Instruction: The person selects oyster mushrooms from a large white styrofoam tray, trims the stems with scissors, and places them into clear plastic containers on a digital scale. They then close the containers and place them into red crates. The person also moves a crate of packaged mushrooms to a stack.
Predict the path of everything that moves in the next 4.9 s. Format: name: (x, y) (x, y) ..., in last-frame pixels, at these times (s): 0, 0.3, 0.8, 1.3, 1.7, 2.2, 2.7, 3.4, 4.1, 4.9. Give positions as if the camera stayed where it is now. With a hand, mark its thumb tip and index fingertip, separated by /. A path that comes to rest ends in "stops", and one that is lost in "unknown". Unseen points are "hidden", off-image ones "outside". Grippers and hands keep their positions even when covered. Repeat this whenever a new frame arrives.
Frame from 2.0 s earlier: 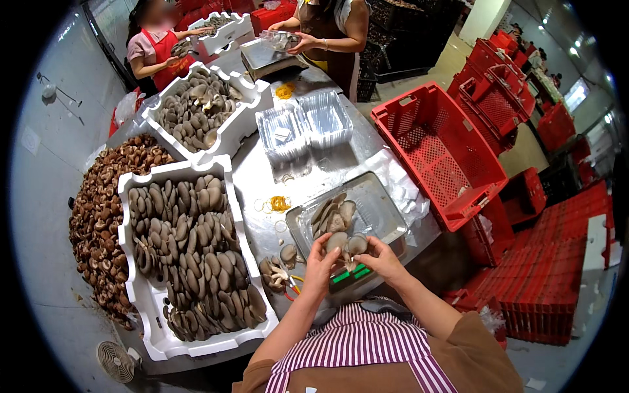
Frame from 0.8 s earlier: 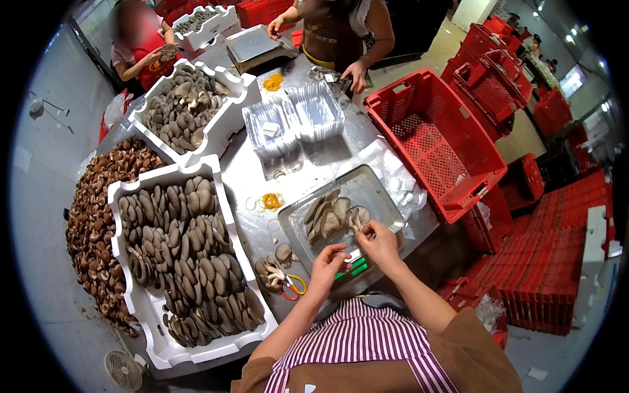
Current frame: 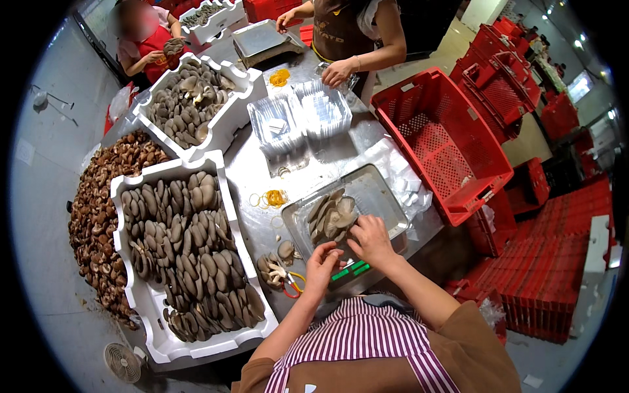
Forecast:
clear plastic clamshell container: (332, 215) (332, 215) (331, 208) (328, 219) (330, 223) (331, 225) (332, 227) (334, 226) (341, 227) (394, 126)
left hand: (335, 251)/(336, 244) (335, 252)/(335, 245) (340, 253)/(336, 244) (330, 252)/(335, 246) (315, 256)/(333, 245) (319, 258)/(331, 250) (323, 258)/(322, 258) (327, 257)/(322, 257) (324, 256)/(320, 254) (378, 147)/(384, 127)
right hand: (353, 240)/(355, 232) (360, 238)/(362, 233) (332, 157)/(335, 159) (336, 168)/(330, 187) (329, 206)/(322, 203) (334, 231)/(321, 219) (335, 236)/(323, 222) (347, 225)/(337, 207) (379, 221)/(375, 220) (394, 153)/(391, 147)

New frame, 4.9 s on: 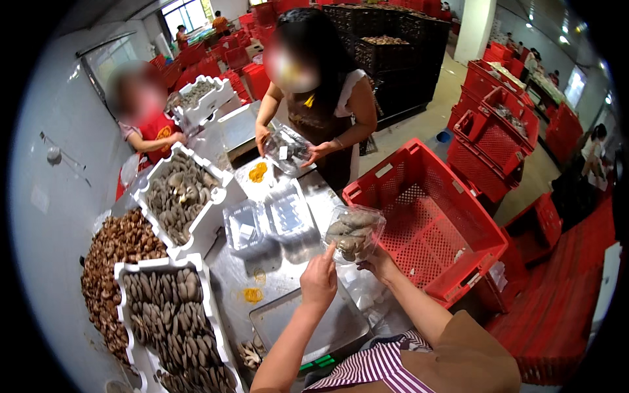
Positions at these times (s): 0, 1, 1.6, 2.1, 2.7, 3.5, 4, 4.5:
clear plastic clamshell container: (354, 234) (353, 225) (355, 246) (356, 254) (309, 307) (297, 327) stops
yellow rubber band: hidden hidden hidden hidden hidden (233, 298) (241, 292) (254, 306)
left hand: (330, 263)/(333, 245) (326, 250)/(327, 229) (319, 261)/(319, 257) (322, 262)/(320, 262) (282, 337)/(279, 331) (248, 328)/(247, 326) (252, 295)/(254, 295) (259, 301)/(256, 299)
right hand: (363, 253)/(361, 247) (369, 252)/(369, 243) (378, 241)/(378, 237) (382, 243)/(379, 242) (348, 320)/(347, 312) (373, 278)/(372, 277) (410, 283)/(409, 283) (319, 300)/(304, 278)

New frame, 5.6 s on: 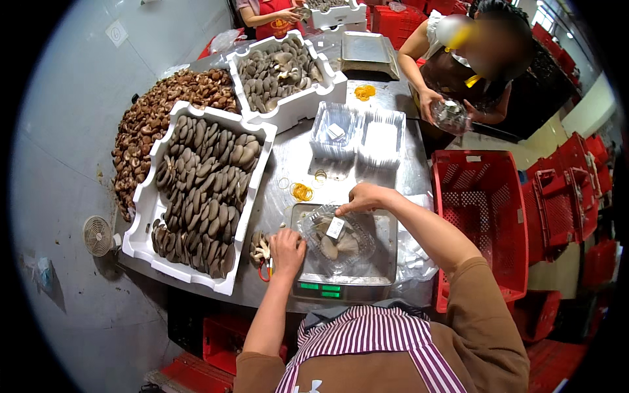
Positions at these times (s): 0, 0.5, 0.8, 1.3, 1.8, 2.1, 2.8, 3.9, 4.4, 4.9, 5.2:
clear plastic clamshell container: (339, 239) (350, 286) (363, 277) (466, 240) (443, 235) (454, 246) hidden hidden hidden hidden hidden
clear plastic clamshell container: hidden hidden hidden hidden hidden hidden (365, 135) (357, 124) (336, 236) (340, 228) (340, 228)
left hand: (304, 239)/(300, 240) (317, 269)/(322, 259) (331, 281)/(329, 259) (382, 263)/(385, 244) (365, 260)/(367, 249) (378, 258)/(380, 248) (334, 276)/(330, 287) (229, 262)/(231, 267) (172, 192)/(175, 199) (186, 192)/(189, 203) (186, 196)/(188, 207)
right hand: (339, 216)/(358, 206) (370, 261)/(370, 266) (379, 285)/(374, 268) (475, 250)/(462, 244) (447, 243)/(439, 246) (450, 251)/(448, 252) (390, 159)/(388, 155) (381, 159)/(382, 159) (337, 268)/(340, 268) (213, 227)/(217, 227) (207, 222)/(212, 223)

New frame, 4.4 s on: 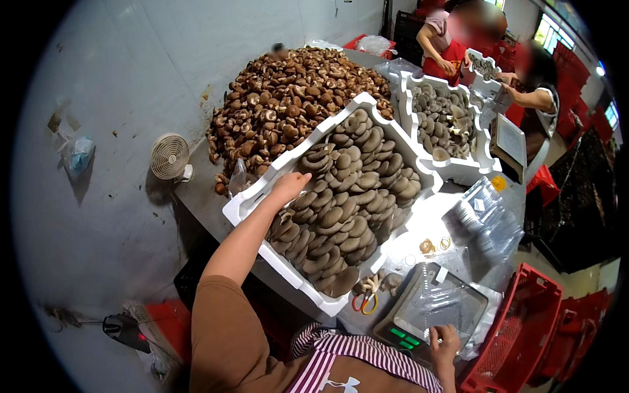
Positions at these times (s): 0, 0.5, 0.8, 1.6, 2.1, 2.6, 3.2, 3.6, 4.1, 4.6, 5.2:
large oyster mushroom cluster: (314, 206) (314, 206) (315, 206) (309, 207) (311, 205) (311, 204) (309, 205) (305, 199) (372, 194) (406, 229) (380, 253)
left hand: (312, 176)/(304, 183) (315, 181)/(308, 190) (314, 186)/(307, 195) (308, 183)/(307, 191) (315, 182)/(317, 190) (310, 181)/(313, 188) (314, 185)/(319, 193) (305, 167)/(316, 183) (331, 152)/(356, 185) (396, 237)/(397, 210) (358, 238)/(381, 232)
right hand: (436, 329)/(438, 330) (369, 252)/(369, 252) (359, 241)/(359, 242) (352, 229)/(350, 230) (330, 219)/(332, 213) (329, 221)/(331, 213) (319, 229)/(314, 202) (315, 211)/(314, 185) (399, 184)/(380, 179) (429, 232)/(416, 221) (424, 261)/(421, 243)

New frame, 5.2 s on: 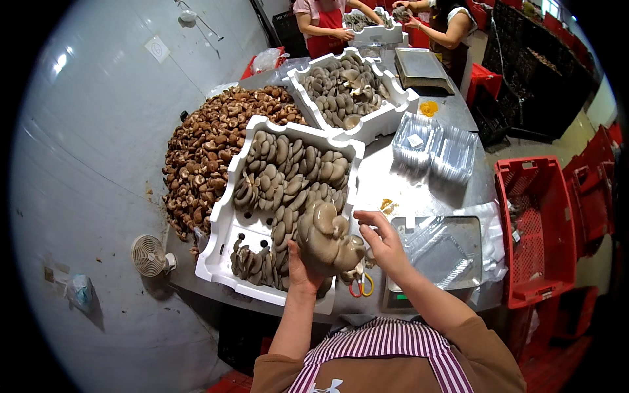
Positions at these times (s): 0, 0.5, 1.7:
large oyster mushroom cluster: (329, 241) (340, 257) (294, 287)
left hand: (289, 241)/(318, 223) (310, 259)/(314, 240) (257, 291)/(291, 263)
right hand: (362, 228)/(354, 213) (361, 247)/(344, 241) (362, 286)/(361, 280)

